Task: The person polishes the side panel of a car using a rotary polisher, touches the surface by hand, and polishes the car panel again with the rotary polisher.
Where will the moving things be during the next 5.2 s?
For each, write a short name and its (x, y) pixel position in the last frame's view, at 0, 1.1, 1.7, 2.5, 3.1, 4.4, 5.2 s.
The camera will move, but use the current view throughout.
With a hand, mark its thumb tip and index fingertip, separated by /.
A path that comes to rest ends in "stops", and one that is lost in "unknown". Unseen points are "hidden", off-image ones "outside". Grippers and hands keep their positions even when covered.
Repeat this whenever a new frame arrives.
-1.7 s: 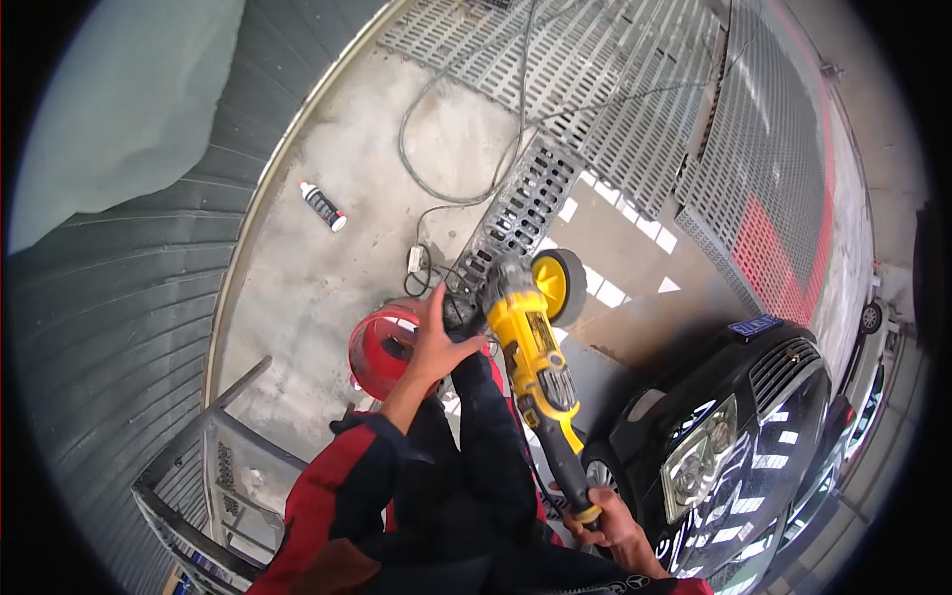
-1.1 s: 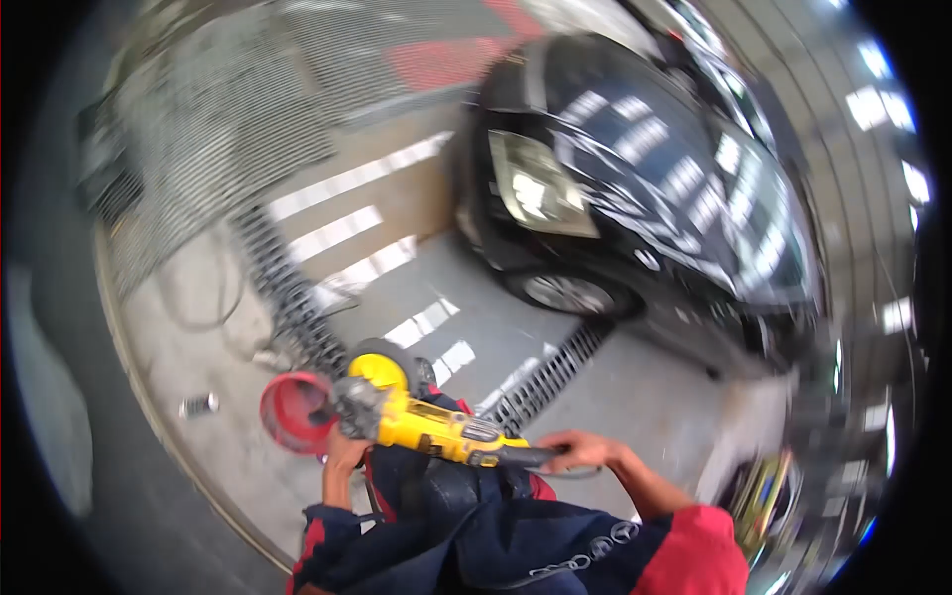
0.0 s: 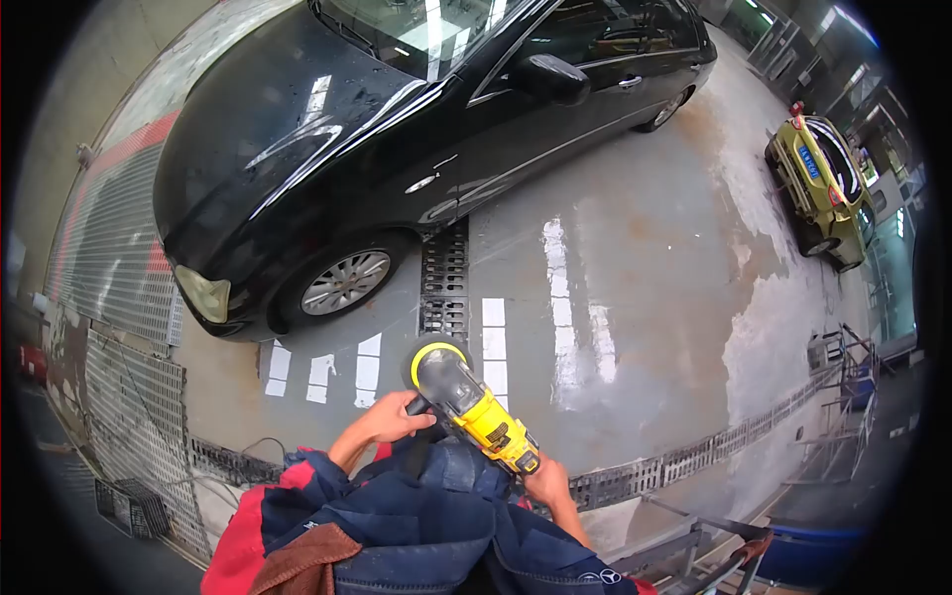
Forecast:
yellow rotary polisher: (476, 412) (523, 218) (486, 196) (478, 189) (449, 200) (470, 166) (431, 186)
left hand: (433, 418)/(425, 417) (477, 222)/(477, 202) (476, 228)/(471, 212) (471, 224)/(463, 208) (451, 237)/(435, 226) (455, 207)/(447, 193) (431, 222)/(421, 209)
right hand: (523, 469)/(528, 459) (523, 269)/(529, 256) (511, 229)/(512, 224) (514, 220)/(513, 212) (499, 215)/(495, 207) (484, 206)/(484, 197) (461, 213)/(462, 202)

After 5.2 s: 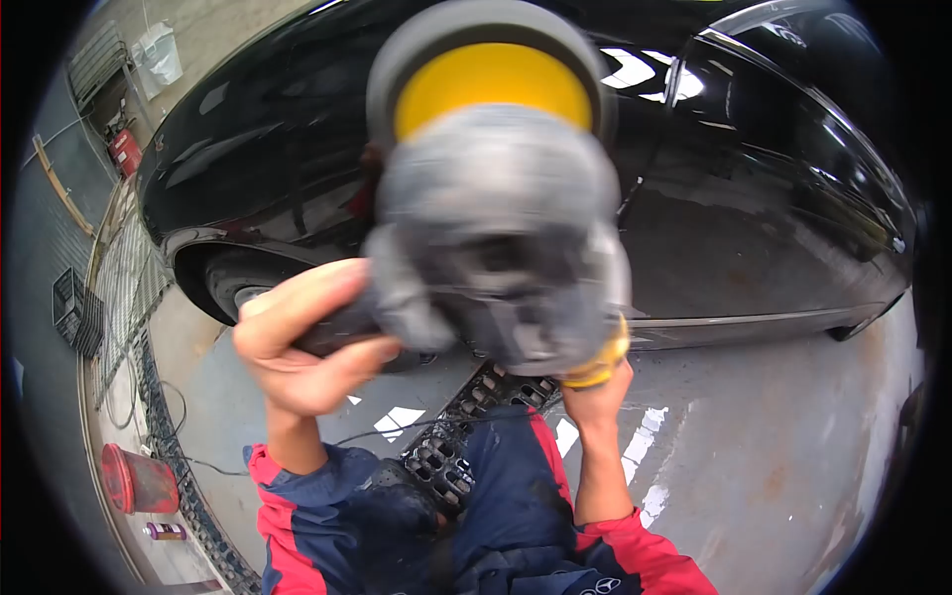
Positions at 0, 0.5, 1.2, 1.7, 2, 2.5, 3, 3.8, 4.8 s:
yellow rotary polisher: (506, 238) (580, 247) (624, 253) (640, 319) (660, 321) (661, 318) (662, 307) (659, 305) (530, 363)
left hand: (389, 348)/(361, 273) (455, 348)/(439, 266) (500, 364)/(491, 281) (529, 386)/(522, 338) (539, 382)/(532, 332) (523, 378)/(511, 328) (511, 370)/(500, 318) (511, 365)/(497, 314) (451, 417)/(435, 381)
right hand: (561, 359)/(578, 334) (565, 361)/(589, 333) (604, 387)/(618, 368) (636, 413)/(651, 394) (628, 420)/(645, 404) (624, 420)/(643, 406) (624, 418)/(640, 404) (627, 419)/(640, 406) (584, 429)/(606, 404)

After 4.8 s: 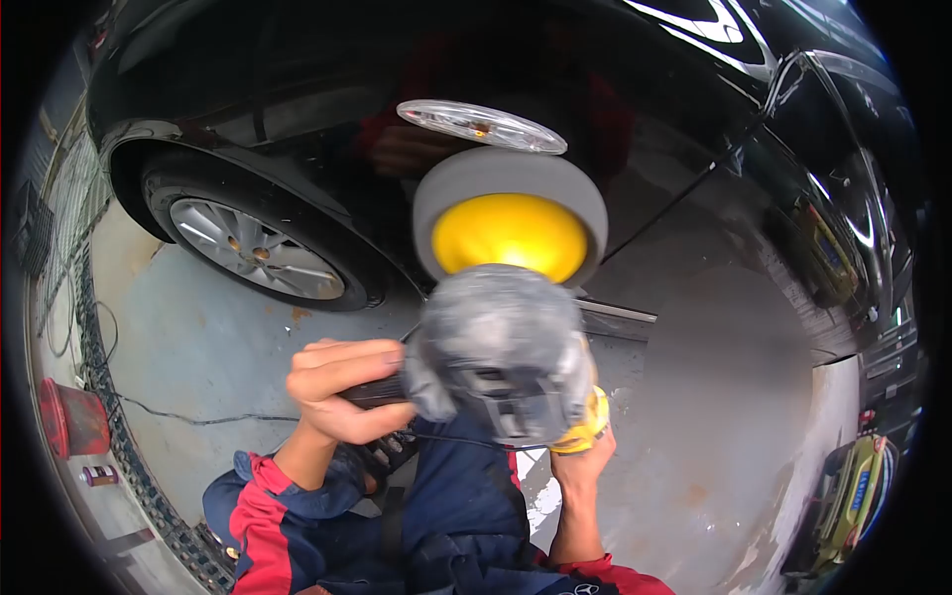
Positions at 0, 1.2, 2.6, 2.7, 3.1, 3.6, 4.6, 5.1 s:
yellow rotary polisher: (509, 342) (691, 303) (577, 208) (657, 253) (534, 274) (572, 319) (490, 298) (557, 269)
left hand: (412, 404)/(398, 359) (526, 360)/(530, 289) (424, 332)/(384, 215) (543, 361)/(544, 255) (417, 379)/(372, 297) (514, 414)/(497, 359) (381, 442)/(313, 367) (451, 413)/(407, 326)
right hand: (548, 420)/(576, 397) (620, 420)/(644, 404) (586, 376)/(620, 349) (590, 392)/(620, 368) (591, 394)/(620, 358) (587, 412)/(611, 382) (577, 422)/(587, 392) (579, 406)/(594, 378)

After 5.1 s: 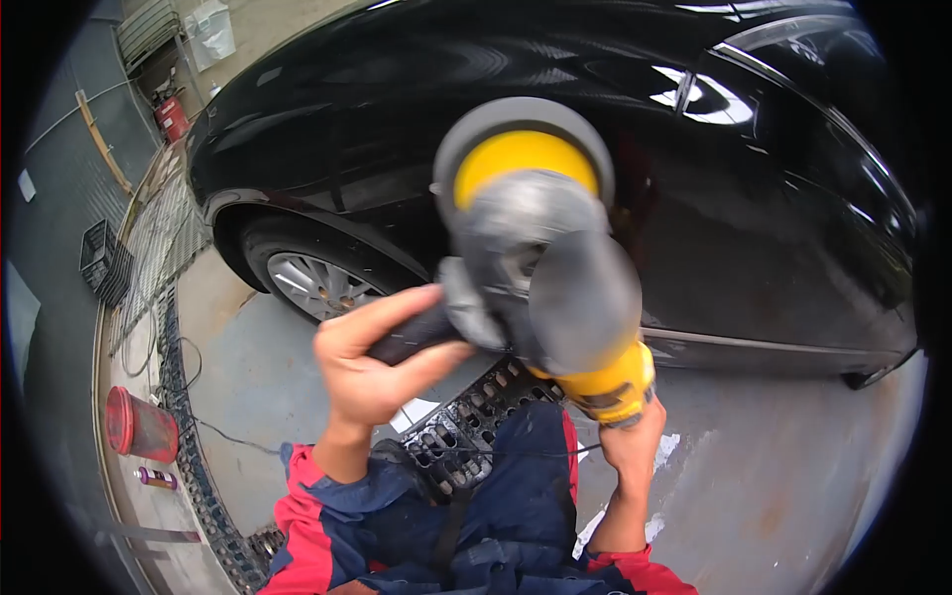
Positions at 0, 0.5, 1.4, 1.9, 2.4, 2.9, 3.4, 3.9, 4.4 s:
yellow rotary polisher: (547, 280) (465, 231) (618, 293) (619, 272) (386, 236) (578, 278) (581, 303) (560, 340) (571, 339)
left hand: (454, 351)/(428, 294) (363, 298)/(338, 243) (530, 349)/(520, 285) (524, 338)/(506, 265) (289, 288)/(276, 249) (478, 340)/(454, 275) (506, 361)/(483, 311) (496, 387)/(475, 352) (497, 388)/(476, 350)
right hand: (601, 407)/(612, 381) (552, 349)/(575, 312) (625, 415)/(637, 396) (623, 414)/(632, 391) (548, 366)/(558, 327) (627, 414)/(633, 389) (633, 414)/(643, 390) (620, 425)/(638, 398) (640, 433)/(651, 407)

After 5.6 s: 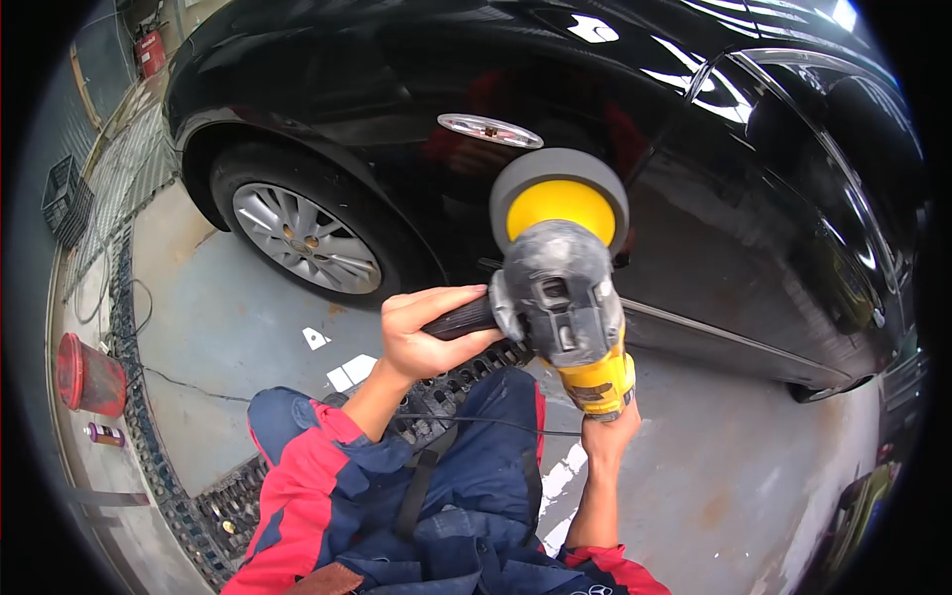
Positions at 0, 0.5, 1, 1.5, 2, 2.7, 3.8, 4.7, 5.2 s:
yellow rotary polisher: (565, 297) (629, 276) (640, 279) (501, 290) (559, 296) (600, 213) (564, 226) (618, 270) (452, 219)
left hand: (490, 331)/(476, 289) (522, 299)/(512, 249) (521, 302)/(514, 250) (424, 317)/(407, 281) (484, 321)/(473, 280) (489, 240)/(481, 173) (481, 265)/(464, 196) (543, 318)/(529, 261) (336, 265)/(306, 221)
right hand: (591, 397)/(610, 372) (613, 395)/(630, 381) (611, 401)/(626, 389) (549, 380)/(573, 357) (569, 384)/(592, 364) (580, 339)/(599, 319) (591, 369)/(601, 348) (606, 404)/(611, 386) (571, 370)/(575, 343)

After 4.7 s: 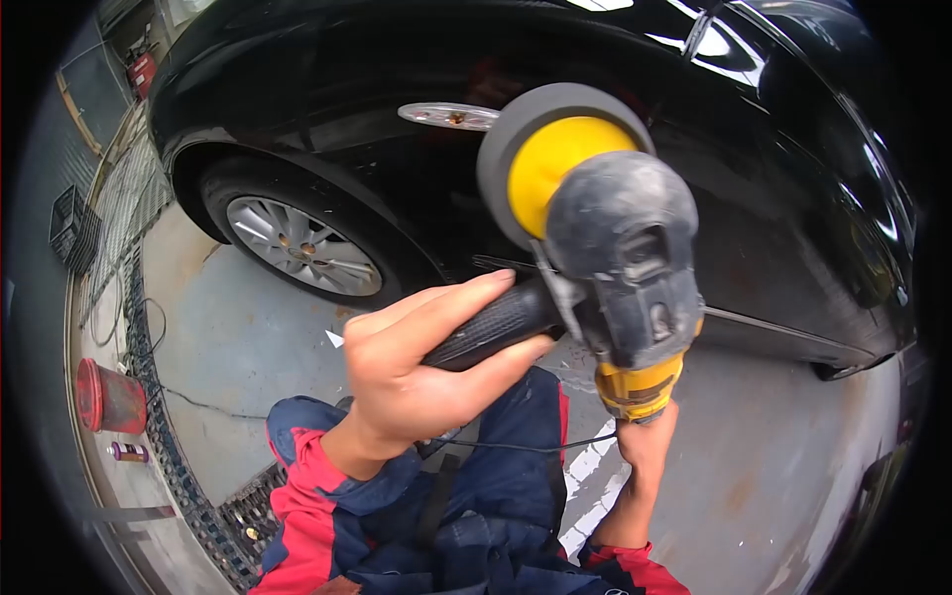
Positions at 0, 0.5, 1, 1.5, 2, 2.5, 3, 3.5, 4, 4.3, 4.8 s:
yellow rotary polisher: (622, 265) (417, 226) (585, 249) (393, 220) (610, 265) (516, 238) (578, 283) (584, 295) (615, 279) (608, 275) (474, 287)
left hand: (522, 337)/(498, 273) (289, 292)/(260, 246) (452, 334)/(410, 265) (263, 282)/(241, 239) (520, 334)/(493, 267) (430, 314)/(376, 251) (504, 337)/(487, 285) (493, 338)/(476, 290) (506, 316)/(486, 266) (497, 317)/(477, 265) (397, 329)/(372, 292)
right hand: (618, 407)/(623, 388) (572, 381)/(575, 351) (610, 419)/(615, 401) (567, 377)/(573, 349) (606, 401)/(617, 379) (590, 376)/(605, 343) (590, 391)/(613, 366) (608, 398)/(628, 374) (630, 410)/(648, 388) (629, 411)/(645, 391) (571, 388)/(594, 362)

